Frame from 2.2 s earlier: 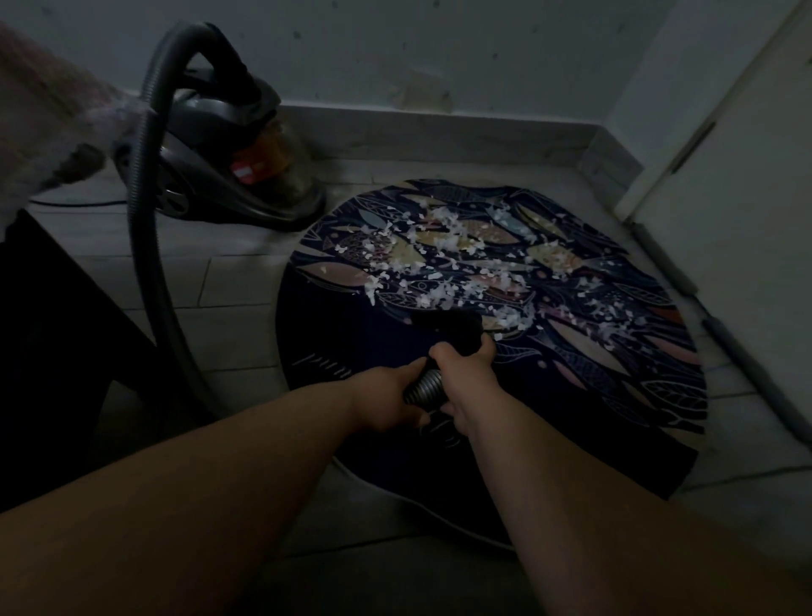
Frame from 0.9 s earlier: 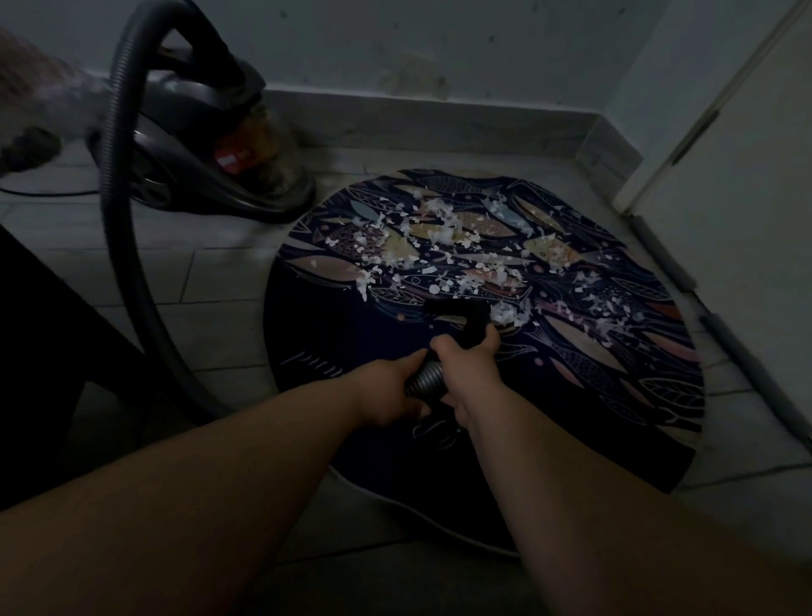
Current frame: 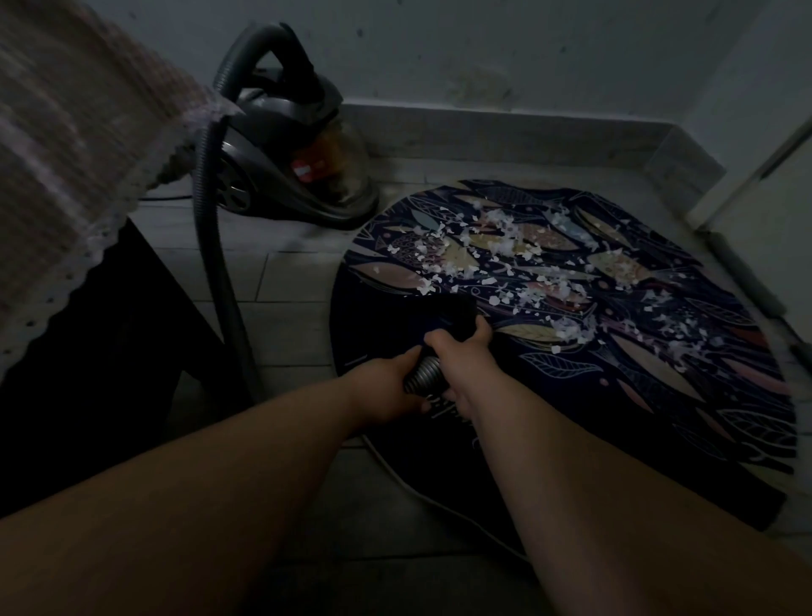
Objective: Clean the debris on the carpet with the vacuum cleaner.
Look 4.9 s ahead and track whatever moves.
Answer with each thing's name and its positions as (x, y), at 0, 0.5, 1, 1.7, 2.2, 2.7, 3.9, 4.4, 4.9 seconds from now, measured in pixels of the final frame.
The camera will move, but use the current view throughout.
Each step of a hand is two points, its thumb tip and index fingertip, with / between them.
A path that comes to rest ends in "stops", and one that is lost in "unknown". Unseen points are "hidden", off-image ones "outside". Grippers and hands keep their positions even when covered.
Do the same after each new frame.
gray ribbed vacuum hose with black nozzle: (425, 375) (466, 382) (547, 432) (621, 455) (585, 439) (628, 447) (641, 405) (730, 448) (751, 471)
left hand: (429, 402)/(422, 333) (474, 412)/(467, 343) (559, 471)/(551, 390) (619, 493)/(611, 418) (584, 474)/(578, 419) (615, 489)/(621, 424) (629, 450)/(636, 385) (717, 490)/(728, 437) (729, 507)/(742, 451)
right hand: (428, 337)/(477, 319) (471, 345)/(524, 333) (558, 393)/(612, 384) (642, 418)/(704, 416) (606, 400)/(660, 396) (654, 408)/(715, 412) (665, 354)/(722, 353) (750, 395)/(799, 394) (782, 434)/outside

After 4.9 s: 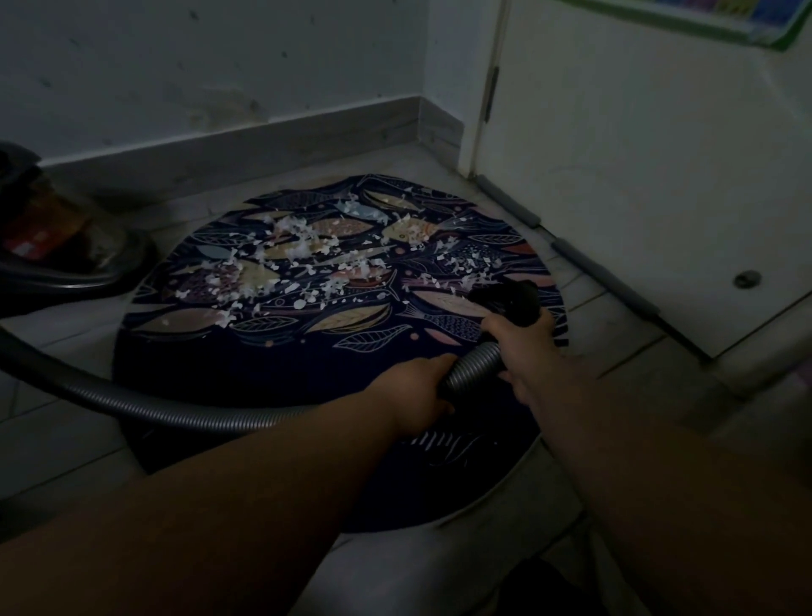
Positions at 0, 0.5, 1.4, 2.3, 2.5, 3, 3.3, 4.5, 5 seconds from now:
gray ribbed vacuum hose with black nozzle: (475, 365) (506, 367) (447, 359) (459, 360) (481, 358) (457, 346) (428, 345) (297, 304) (358, 295)
left hand: (453, 405)/(460, 352) (482, 396)/(494, 355) (432, 399)/(438, 351) (444, 395)/(450, 345) (464, 390)/(471, 345) (443, 376)/(451, 331) (417, 378)/(420, 329) (266, 365)/(275, 294) (328, 354)/(334, 275)
right hand: (485, 324)/(538, 306) (510, 325)/(567, 319) (451, 322)/(496, 296) (467, 321)/(514, 299) (490, 319)/(541, 302) (466, 307)/(510, 289) (434, 305)/(476, 285) (294, 240)/(371, 202) (361, 216)/(423, 208)

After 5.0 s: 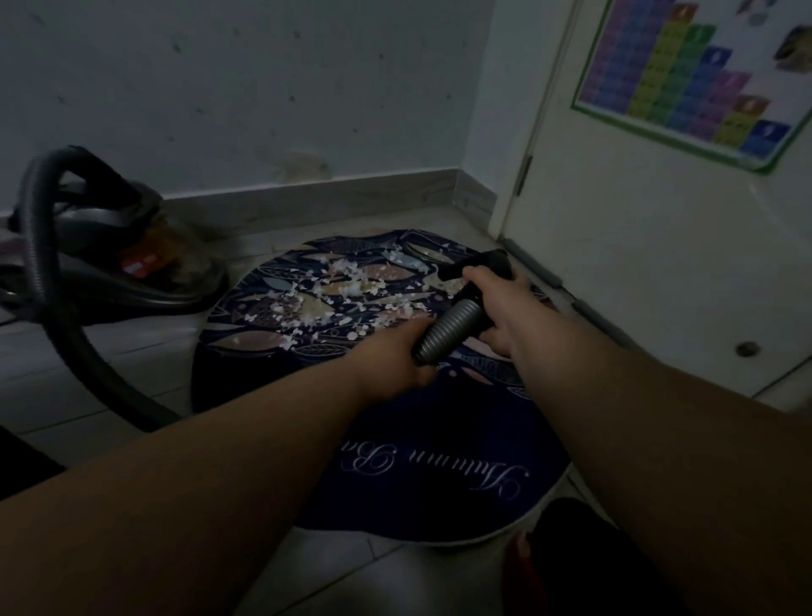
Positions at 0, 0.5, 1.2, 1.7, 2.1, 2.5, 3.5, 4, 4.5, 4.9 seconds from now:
gray ribbed vacuum hose with black nozzle: (450, 329) (516, 341) (553, 364) (529, 357) (506, 360) (506, 361) (559, 366) (542, 351) (523, 350) (502, 352)
left hand: (436, 369)/(437, 313) (506, 364)/(508, 317) (540, 382)/(547, 342) (518, 379)/(523, 337) (499, 386)/(502, 340) (500, 385)/(502, 340) (545, 386)/(554, 346) (528, 372)/(533, 334) (512, 375)/(515, 335) (492, 380)/(492, 337)
right hand: (459, 272)/(496, 269) (524, 297)/(549, 295) (563, 333)/(590, 334) (536, 326)/(562, 324) (508, 327)/(532, 321) (514, 325)/(542, 323) (574, 337)/(606, 342) (553, 321)/(582, 322) (531, 317)/(558, 315) (504, 319)/(529, 312)

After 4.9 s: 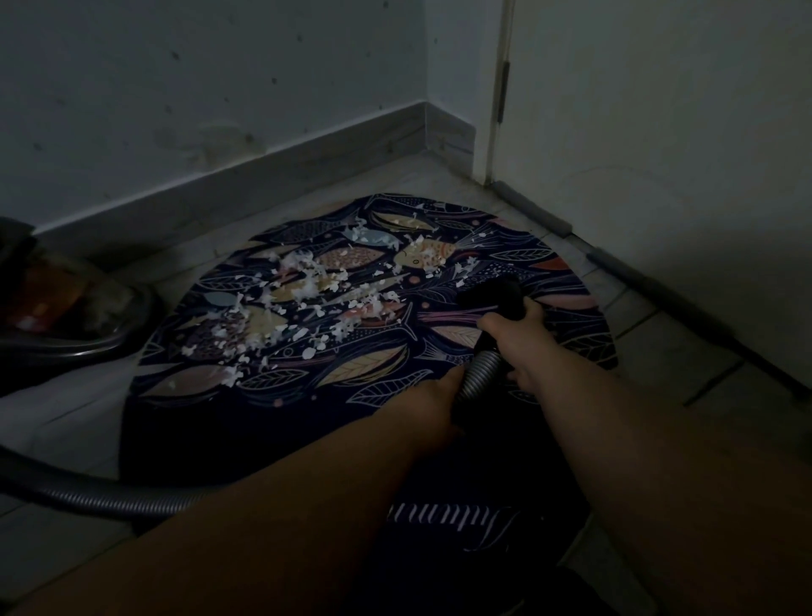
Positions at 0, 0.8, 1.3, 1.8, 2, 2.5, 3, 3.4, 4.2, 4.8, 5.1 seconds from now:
gray ribbed vacuum hose with black nozzle: (481, 373) (417, 395) (470, 387) (511, 373) (501, 368) (531, 351) (496, 338) (476, 343) (507, 328) (475, 319) (457, 324)
left hand: (464, 429)/(462, 356) (402, 465)/(402, 378) (453, 444)/(454, 365) (493, 424)/(492, 351) (483, 417)/(483, 346) (510, 393)/(516, 327) (484, 374)/(484, 315) (461, 389)/(462, 324) (493, 363)/(492, 308) (462, 356)/(461, 302) (448, 362)/(443, 306)
right hand: (480, 321)/(520, 299) (405, 340)/(447, 312) (469, 332)/(505, 310) (516, 319)/(557, 302) (505, 313)/(545, 298) (537, 301)/(568, 292) (508, 288)/(551, 278) (478, 293)/(516, 280) (523, 283)/(563, 272) (485, 273)/(521, 263) (460, 278)/(493, 259)

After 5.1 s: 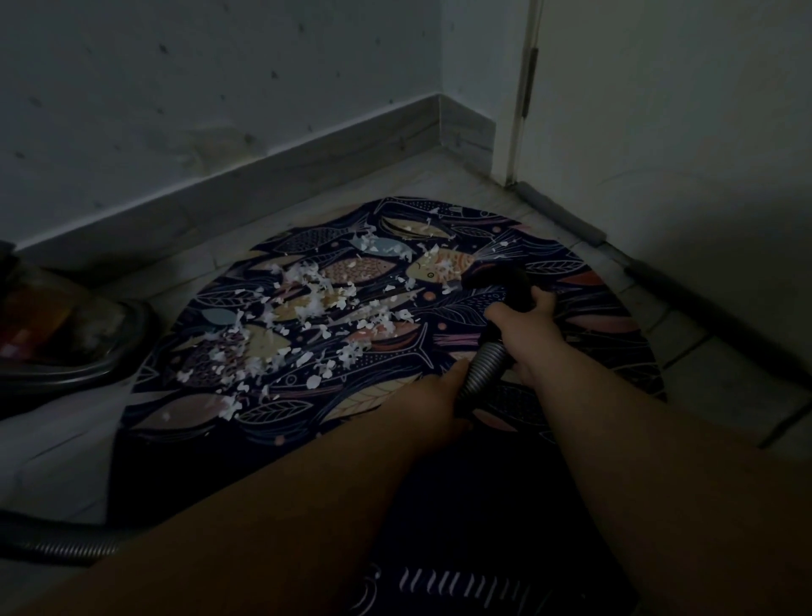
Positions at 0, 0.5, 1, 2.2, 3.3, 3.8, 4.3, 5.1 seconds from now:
gray ribbed vacuum hose with black nozzle: (483, 367) (467, 382) (447, 413) (369, 488) (251, 574) (311, 539) (305, 518) (203, 568)
left hand: (476, 419)/(467, 347) (457, 443)/(450, 365) (438, 485)/(429, 391) (351, 584)/(343, 469) outside/(212, 566) outside/(275, 520) (277, 614)/(272, 501) outside/(161, 560)
right hand: (486, 311)/(524, 286) (463, 324)/(499, 297) (437, 346)/(480, 314) (354, 411)/(406, 361) (242, 486)/(298, 427) (314, 448)/(364, 403) (309, 434)/(356, 392) (192, 481)/(254, 423)

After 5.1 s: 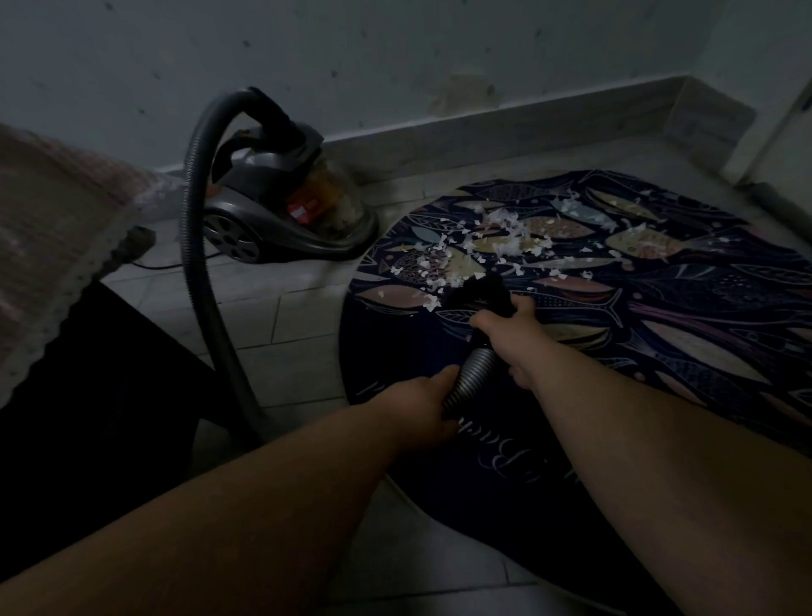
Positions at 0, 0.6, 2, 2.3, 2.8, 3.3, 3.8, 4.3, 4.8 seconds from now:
gray ribbed vacuum hose with black nozzle: (472, 373) (449, 373) (506, 335) (490, 333) (539, 340) (495, 347) (463, 347) (452, 347) (402, 351)
left hand: (463, 419)/(458, 352) (436, 420)/(434, 352) (496, 369)/(493, 313) (480, 366)/(476, 310) (528, 375)/(528, 315) (485, 385)/(480, 324) (450, 386)/(445, 326) (442, 386)/(436, 327) (390, 388)/(384, 330)
right hand: (471, 317)/(506, 299) (445, 319)/(476, 304) (511, 282)/(548, 271) (497, 282)/(529, 271) (542, 286)/(574, 277) (498, 292)/(532, 282) (465, 296)/(495, 286) (458, 295)/(489, 283) (397, 301)/(428, 285)

